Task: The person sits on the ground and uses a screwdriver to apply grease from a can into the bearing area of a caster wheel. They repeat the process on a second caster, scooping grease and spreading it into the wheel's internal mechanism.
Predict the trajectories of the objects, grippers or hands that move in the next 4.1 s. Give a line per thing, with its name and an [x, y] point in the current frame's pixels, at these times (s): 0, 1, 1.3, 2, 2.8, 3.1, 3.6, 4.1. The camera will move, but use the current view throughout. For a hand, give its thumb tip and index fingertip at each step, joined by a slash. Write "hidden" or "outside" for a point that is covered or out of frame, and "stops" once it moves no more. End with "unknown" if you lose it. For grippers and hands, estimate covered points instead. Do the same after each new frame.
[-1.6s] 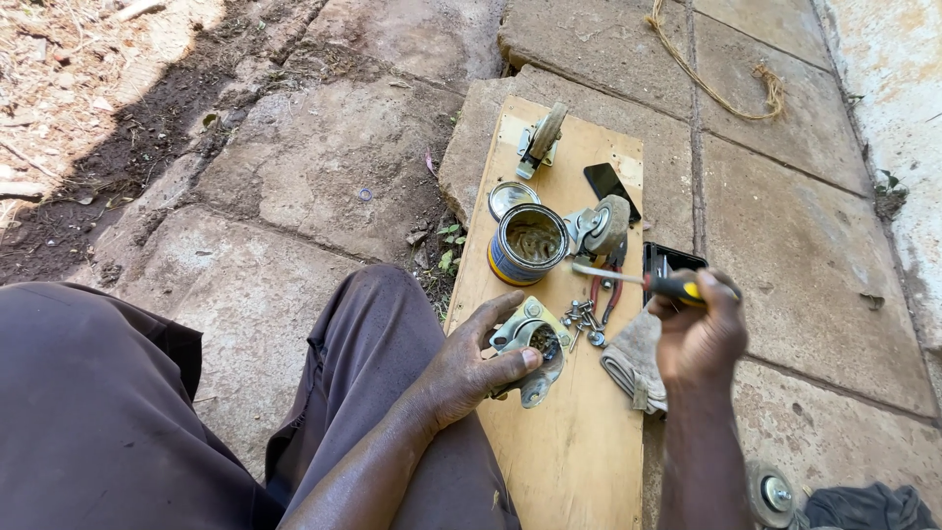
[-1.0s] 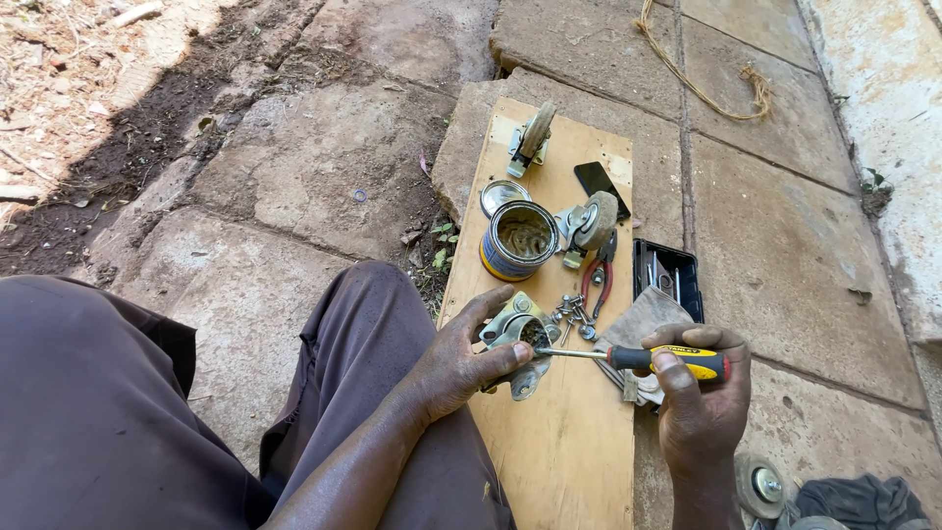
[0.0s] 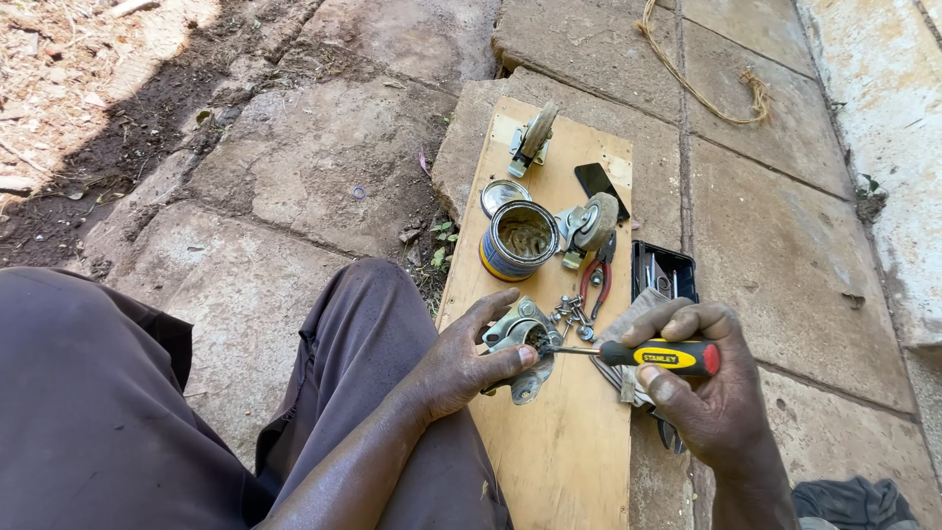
yellow and black screwdriver: [626, 353] [616, 340] [613, 338] [611, 344] [643, 344] [660, 351] [612, 408] [599, 412]
left hand: [530, 353]/[517, 292] [530, 353]/[516, 292] [530, 353]/[517, 292] [530, 343]/[515, 290] [510, 338]/[521, 291] [510, 339]/[518, 295] [519, 342]/[516, 295] [512, 322]/[519, 309]
right hand: [647, 369]/[675, 340] [634, 359]/[652, 326] [636, 360]/[646, 329] [646, 384]/[644, 353] [683, 368]/[713, 327] [717, 360]/[727, 329] [575, 332]/[569, 335] [561, 340]/[558, 343]

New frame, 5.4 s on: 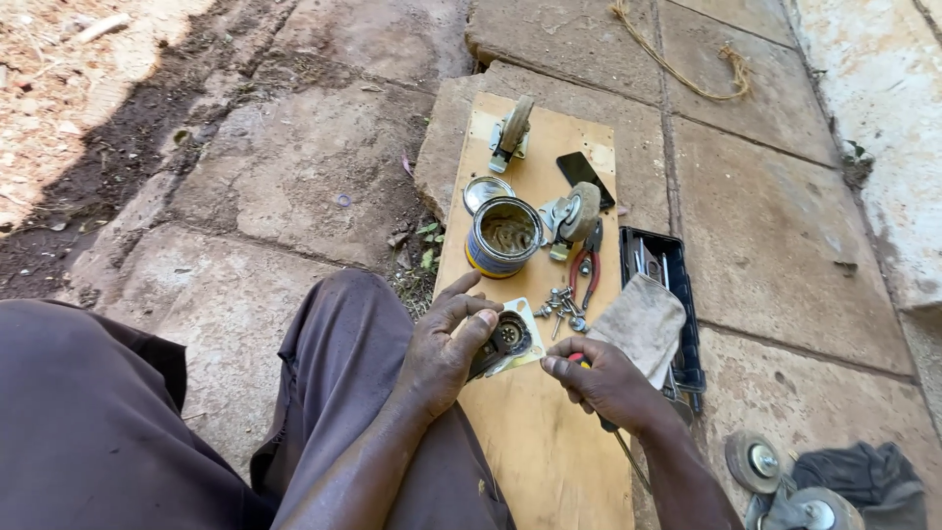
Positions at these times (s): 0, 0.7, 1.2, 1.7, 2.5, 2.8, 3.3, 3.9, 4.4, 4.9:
yellow and black screwdriver: [608, 421] [624, 313] [603, 315] [596, 324] [618, 328] [598, 329] [583, 330] [599, 333] [617, 325] [566, 235]
right hand: [544, 360]/[551, 373] [704, 276]/[674, 288] [646, 286]/[649, 293] [638, 305]/[649, 298] [659, 329]/[687, 307] [635, 331]/[664, 310] [618, 332]/[644, 310] [638, 334]/[660, 319] [657, 326]/[682, 315] [570, 245]/[592, 231]

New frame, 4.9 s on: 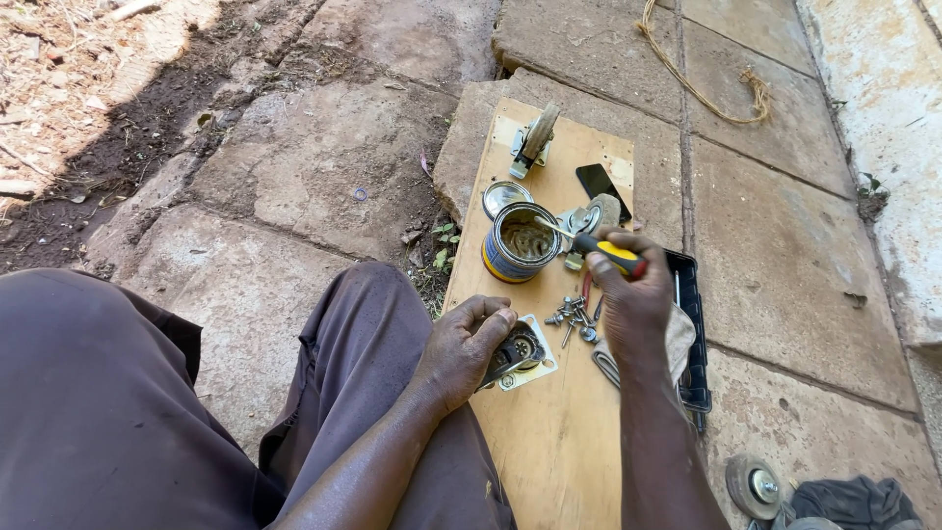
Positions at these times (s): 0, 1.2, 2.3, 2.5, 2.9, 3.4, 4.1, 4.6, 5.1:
yellow and black screwdriver: [589, 244] [609, 254] [595, 335] [591, 333] [605, 339] [595, 346] [595, 346] [612, 346] [610, 348]
right hand: [593, 254]/[615, 243] [630, 266]/[657, 254] [634, 309]/[646, 316] [626, 313]/[643, 313] [636, 318]/[664, 325] [627, 324]/[647, 336] [629, 321]/[641, 333] [647, 324]/[675, 341] [629, 354]/[663, 346]

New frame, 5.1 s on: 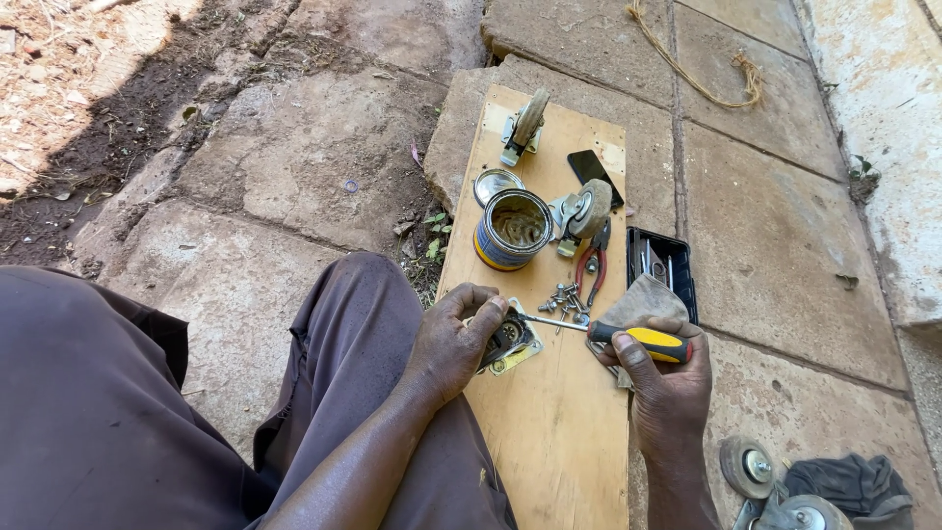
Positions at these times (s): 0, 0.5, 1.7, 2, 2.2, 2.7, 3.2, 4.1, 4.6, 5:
yellow and black screwdriver: [603, 333] [602, 334] [646, 359] [598, 370] [594, 374] [582, 365] [582, 366] [621, 382] [607, 385] [618, 384]
metal caster bracket without wheel: [506, 339] [507, 339] [515, 345] [518, 355] [517, 359] [517, 364] [518, 367] stops
left hand: [501, 302]/[502, 310] [502, 301]/[503, 309] [503, 306]/[510, 310] [506, 313]/[519, 316] [507, 314]/[522, 317] [507, 316]/[523, 320] [498, 311]/[520, 321] [507, 318]/[524, 325] stops
right hand: [623, 338]/[656, 329] [617, 341]/[652, 331] [677, 392]/[698, 367] [643, 370]/[635, 374] [639, 374]/[615, 374] [620, 364]/[606, 360] [613, 369]/[606, 363] [647, 420]/[628, 373] [620, 405]/[608, 377] [630, 401]/[613, 384]

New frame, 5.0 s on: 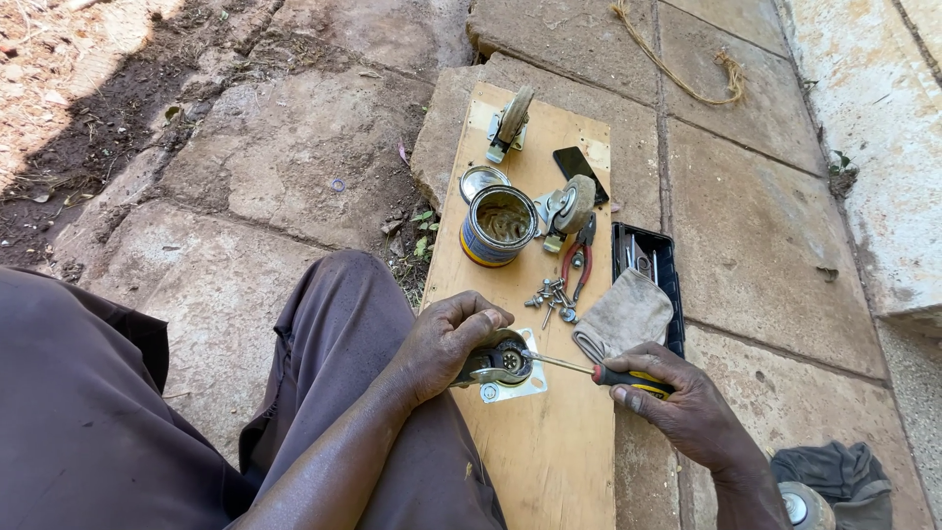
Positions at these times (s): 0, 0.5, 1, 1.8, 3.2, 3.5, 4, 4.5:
yellow and black screwdriver: [602, 374] [609, 375] [620, 372] [592, 383] [609, 375] [612, 376] [562, 311] [553, 345]
metal caster bracket without wheel: [500, 364] [500, 363] [500, 362] [499, 363] [502, 364] [502, 361] [495, 342] [496, 317]
left hand: [496, 316]/[509, 321] [494, 316]/[504, 321] [496, 318]/[509, 321] [498, 318]/[506, 324] [499, 318]/[510, 325] [494, 315]/[508, 321] [482, 299]/[496, 302] [510, 336]/[496, 285]
right hand: [615, 390]/[597, 374] [625, 390]/[609, 376] [639, 389]/[620, 372] [608, 371]/[586, 394] [621, 378]/[605, 381] [630, 373]/[607, 378] [536, 337]/[539, 327] [526, 347]/[532, 333]

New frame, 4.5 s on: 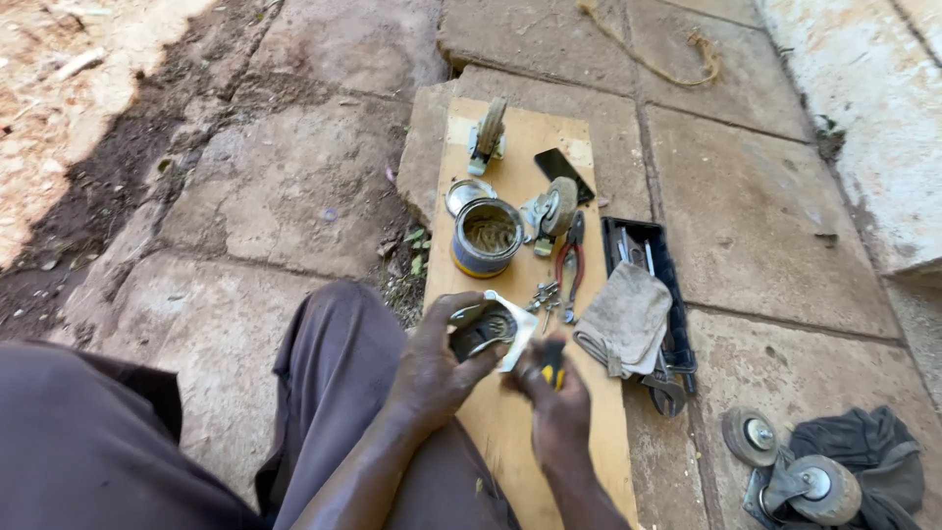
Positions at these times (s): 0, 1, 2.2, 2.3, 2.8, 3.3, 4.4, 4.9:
yellow and black screwdriver: [552, 350] [548, 318] [556, 326] [550, 367] [567, 337] [565, 307] [579, 329] [543, 339]
metal caster bracket without wheel: [489, 331] [485, 326] [483, 318] [463, 304] [481, 316] [489, 325] stops
left hand: [505, 349]/[485, 300] [508, 354]/[487, 296] [498, 342]/[480, 294] [474, 325]/[450, 281] [494, 339]/[475, 295] [510, 351]/[490, 293] [483, 327]/[463, 284] [483, 324]/[458, 284]
right hand: [525, 356]/[531, 341] [524, 346]/[530, 303] [525, 346]/[533, 309] [517, 388]/[519, 350] [537, 357]/[543, 319] [533, 336]/[537, 291] [549, 336]/[557, 299] [507, 349]/[533, 314]

